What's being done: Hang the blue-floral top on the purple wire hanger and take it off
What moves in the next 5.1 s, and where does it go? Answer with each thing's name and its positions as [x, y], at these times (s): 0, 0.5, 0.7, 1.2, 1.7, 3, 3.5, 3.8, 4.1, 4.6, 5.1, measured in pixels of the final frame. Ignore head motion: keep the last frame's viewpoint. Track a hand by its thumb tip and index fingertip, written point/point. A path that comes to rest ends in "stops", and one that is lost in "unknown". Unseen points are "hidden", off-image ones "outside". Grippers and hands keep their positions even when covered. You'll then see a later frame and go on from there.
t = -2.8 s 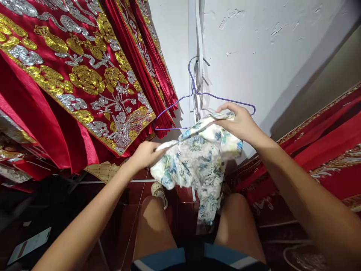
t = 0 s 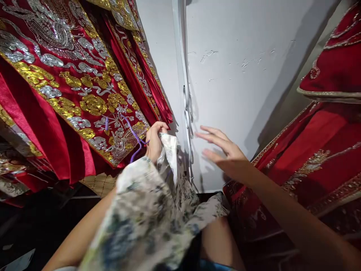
blue-floral top: [155, 211] [160, 187] [190, 169] [189, 159] [180, 155] [187, 153] [183, 154] [188, 152] [209, 160] [200, 196] [194, 184]
purple wire hanger: [138, 145] [171, 131] [200, 108] [191, 118] [185, 124] stops
left hand: [159, 123]/[164, 128] [188, 121]/[194, 119] unknown
right hand: [201, 167]/[189, 146] [234, 135]/[231, 143] [255, 122]/[252, 130] [237, 148]/[244, 141] [187, 181]/[184, 186] [191, 125]/[190, 130] [191, 148]/[194, 155] [191, 163]/[194, 171] [210, 185]/[214, 194] [219, 165]/[197, 175] [207, 149]/[206, 141]

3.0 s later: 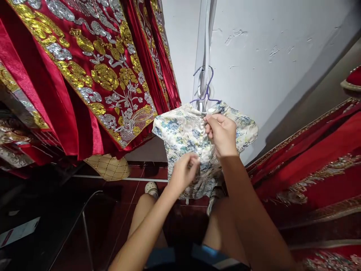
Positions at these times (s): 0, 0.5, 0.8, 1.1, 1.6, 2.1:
blue-floral top: [197, 143] [193, 143] [196, 143] [216, 152] [208, 186] [200, 175]
left hand: [198, 161]/[199, 159] [175, 97]/[177, 101] [154, 132]/[152, 136] [196, 153]/[195, 157] [225, 166]/[227, 167] [180, 176]/[169, 181]
right hand: [206, 112]/[204, 119] [199, 139]/[202, 146] [198, 153]/[201, 162] [215, 177]/[218, 186] [230, 158]/[204, 166] [218, 140]/[218, 132]

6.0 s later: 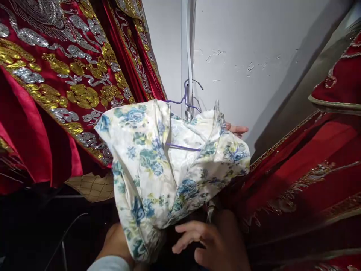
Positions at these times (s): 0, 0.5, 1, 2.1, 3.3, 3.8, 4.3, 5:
blue-floral top: hidden [174, 168] [183, 165] [186, 162] [202, 179] [198, 220] [174, 193] [183, 176]
purple wire hanger: hidden [184, 122] [184, 122] [184, 122] [184, 122] [184, 122] [184, 122] [195, 128]
right hand: [196, 263]/[179, 229] [189, 189]/[190, 196] [203, 196]/[204, 210] [196, 135]/[195, 144] [195, 179]/[199, 188] [197, 209]/[197, 208] [200, 144]/[196, 137] [210, 146]/[212, 152]

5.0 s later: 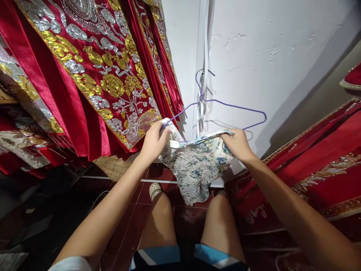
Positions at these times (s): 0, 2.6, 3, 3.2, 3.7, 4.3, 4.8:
blue-floral top: [195, 162] [157, 191] [200, 157] [196, 157] [198, 155] [196, 161] [200, 161]
purple wire hanger: [209, 117] hidden [221, 98] [206, 100] [206, 115] stops
right hand: [222, 136]/[223, 142] [223, 145]/[214, 152] [275, 120]/[270, 127] [264, 115]/[261, 123] [215, 174]/[212, 180] [206, 194]/[208, 205] [213, 178]/[214, 184]

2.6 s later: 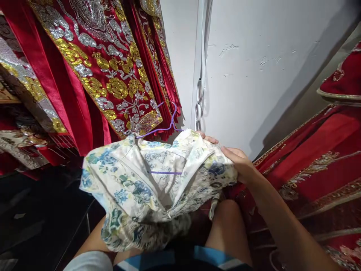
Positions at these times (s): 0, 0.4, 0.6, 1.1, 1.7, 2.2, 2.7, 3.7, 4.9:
blue-floral top: [158, 188] [199, 156] [195, 156] [196, 155] [194, 160] [198, 160] [204, 151] [206, 164] [194, 153]
purple wire hanger: hidden [217, 102] [204, 103] [204, 117] stops
right hand: [220, 144]/[211, 151] [266, 122]/[262, 128] [255, 117]/[253, 124] [212, 172]/[210, 178] [204, 191]/[206, 202] [211, 176]/[211, 182] [212, 122]/[209, 127] [219, 133]/[216, 138] [200, 166]/[200, 171]

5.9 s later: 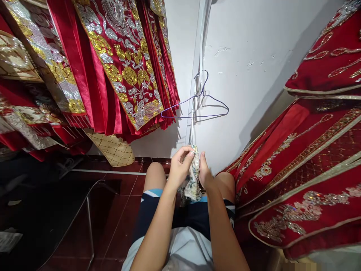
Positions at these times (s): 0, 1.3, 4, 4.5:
blue-floral top: [193, 177] [191, 152] [184, 136] [191, 138]
purple wire hanger: [199, 107] [211, 109] hidden hidden
left hand: [193, 152]/[194, 152] [167, 121]/[170, 125] unknown
right hand: [200, 152]/[184, 156] [214, 124]/[218, 129] [201, 175]/[191, 173] [205, 164]/[197, 167]

